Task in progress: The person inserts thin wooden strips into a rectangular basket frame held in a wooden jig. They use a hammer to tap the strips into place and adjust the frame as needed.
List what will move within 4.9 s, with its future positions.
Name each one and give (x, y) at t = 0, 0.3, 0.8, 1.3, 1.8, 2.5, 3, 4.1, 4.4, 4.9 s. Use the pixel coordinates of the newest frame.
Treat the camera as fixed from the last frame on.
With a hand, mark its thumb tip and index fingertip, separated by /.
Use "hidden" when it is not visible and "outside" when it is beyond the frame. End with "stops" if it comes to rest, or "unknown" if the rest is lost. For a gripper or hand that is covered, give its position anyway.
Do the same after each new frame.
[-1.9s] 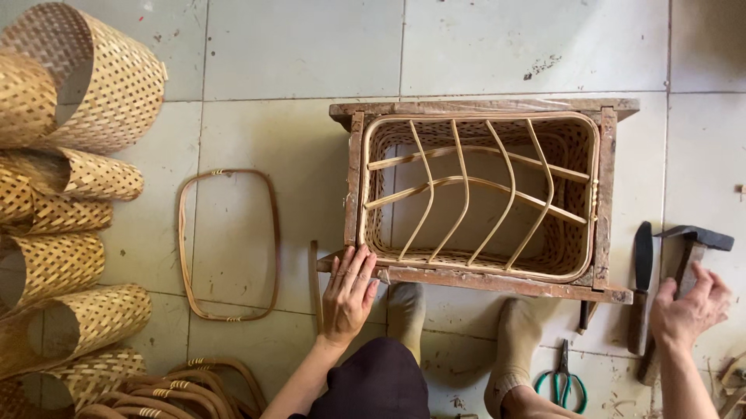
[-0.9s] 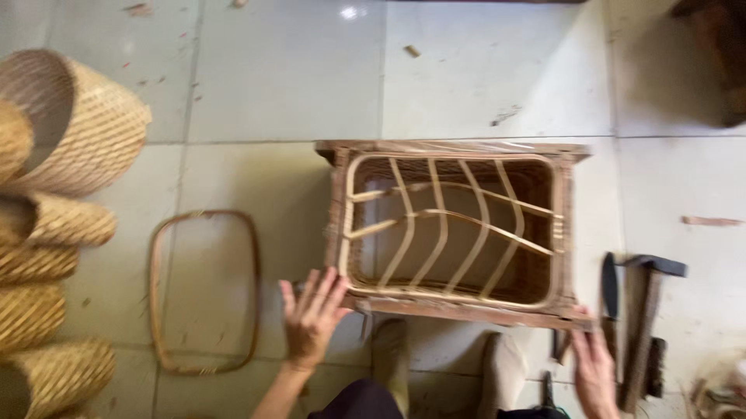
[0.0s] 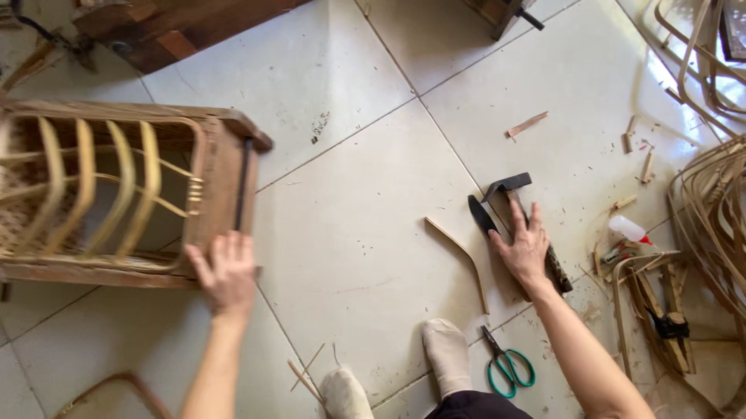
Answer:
brown wooden jig with basket frame: (117, 196) (57, 193) stops
pale wooden jig with woven basket: (499, 14) (499, 14) (499, 14) (499, 14) outside (523, 64) (459, 314) outside outside outside
hammer: (521, 223) (529, 231) (541, 263) stops
black-bladed knife: (494, 236) (505, 240) (517, 265) stops
bent bamboo strip: (469, 256) (469, 256) (469, 256) (510, 259) (501, 271) stops
left hand: (238, 252)/(244, 236) (242, 258)/(241, 242) (232, 350)/(220, 334) (362, 350)/(353, 333) (395, 239)/(403, 222) (380, 165)/(411, 132) (384, 319)/(394, 295) (395, 387)/(389, 375) outside/(376, 415) (347, 396)/(302, 376)
right hand: (488, 236)/(513, 200) (500, 247)/(512, 220) (486, 274)/(488, 249) (514, 242)/(518, 218) (500, 54)/(522, 26) (452, 243)/(448, 231) (502, 351)/(493, 333) (332, 414)/(332, 390) (323, 408)/(336, 376) (319, 414)/(331, 386)

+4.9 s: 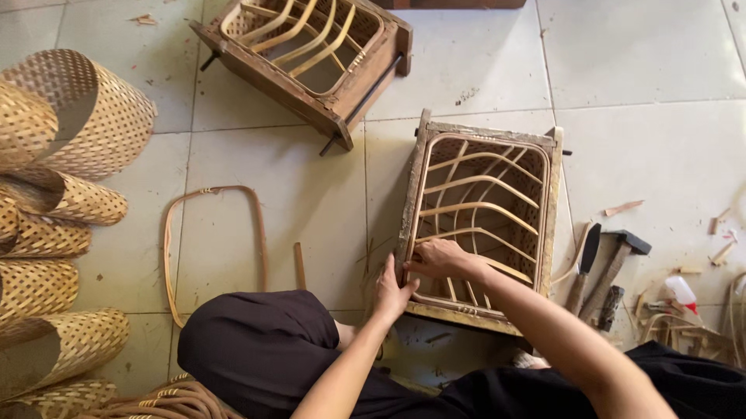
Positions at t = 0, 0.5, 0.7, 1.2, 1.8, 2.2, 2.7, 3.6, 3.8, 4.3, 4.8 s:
pale wooden jig with woven basket: (483, 223) (483, 225) (486, 225) (470, 232) (465, 215) (463, 210) (466, 217) (463, 223) stops
bunch of curved bamboo strips: (478, 221) (486, 221) (491, 229) (482, 190) (468, 188) (471, 170) (477, 160) (499, 222) (489, 213) (492, 209) (477, 207)
left hand: (419, 282)/(391, 253) (414, 281)/(388, 252) (414, 278)/(388, 249) (410, 234)/(384, 216) (408, 234)/(386, 209) (405, 228)/(385, 210) stops
right hand: (407, 270)/(419, 263) (418, 242)/(425, 238) (421, 257)/(431, 249) (419, 229)/(426, 223) (406, 233)/(427, 225) (423, 221)/(423, 213) (414, 208)/(415, 202) (490, 169)/(488, 174) (498, 161)/(499, 170) (493, 157)/(491, 161) (469, 151)/(466, 158)

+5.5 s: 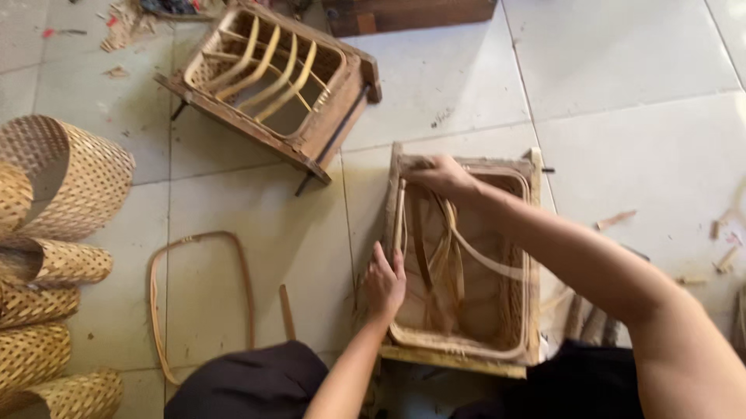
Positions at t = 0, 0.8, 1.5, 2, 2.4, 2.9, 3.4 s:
pale wooden jig with woven basket: (464, 258) (487, 268) (483, 254) (477, 241) (466, 254) (466, 239) (459, 235)
bunch of curved bamboo strips: (445, 239) (381, 204) (463, 143) (362, 10) (318, 2) (318, 2) hidden
thin bamboo brace strip: hidden (470, 269) (470, 269) (470, 269) (470, 269) (449, 212) (436, 205)
left hand: (398, 251)/(376, 243) (416, 202)/(410, 184) (442, 215)/(408, 188) (440, 216)/(412, 182) (428, 219)/(407, 186) (422, 224)/(408, 192) (414, 218)/(399, 193)
right hand: (411, 178)/(410, 181) (429, 244)/(427, 196) (472, 174)/(468, 162) (390, 22)/outside (474, 204)/(476, 201) (447, 219)/(456, 203) (438, 223)/(443, 200)

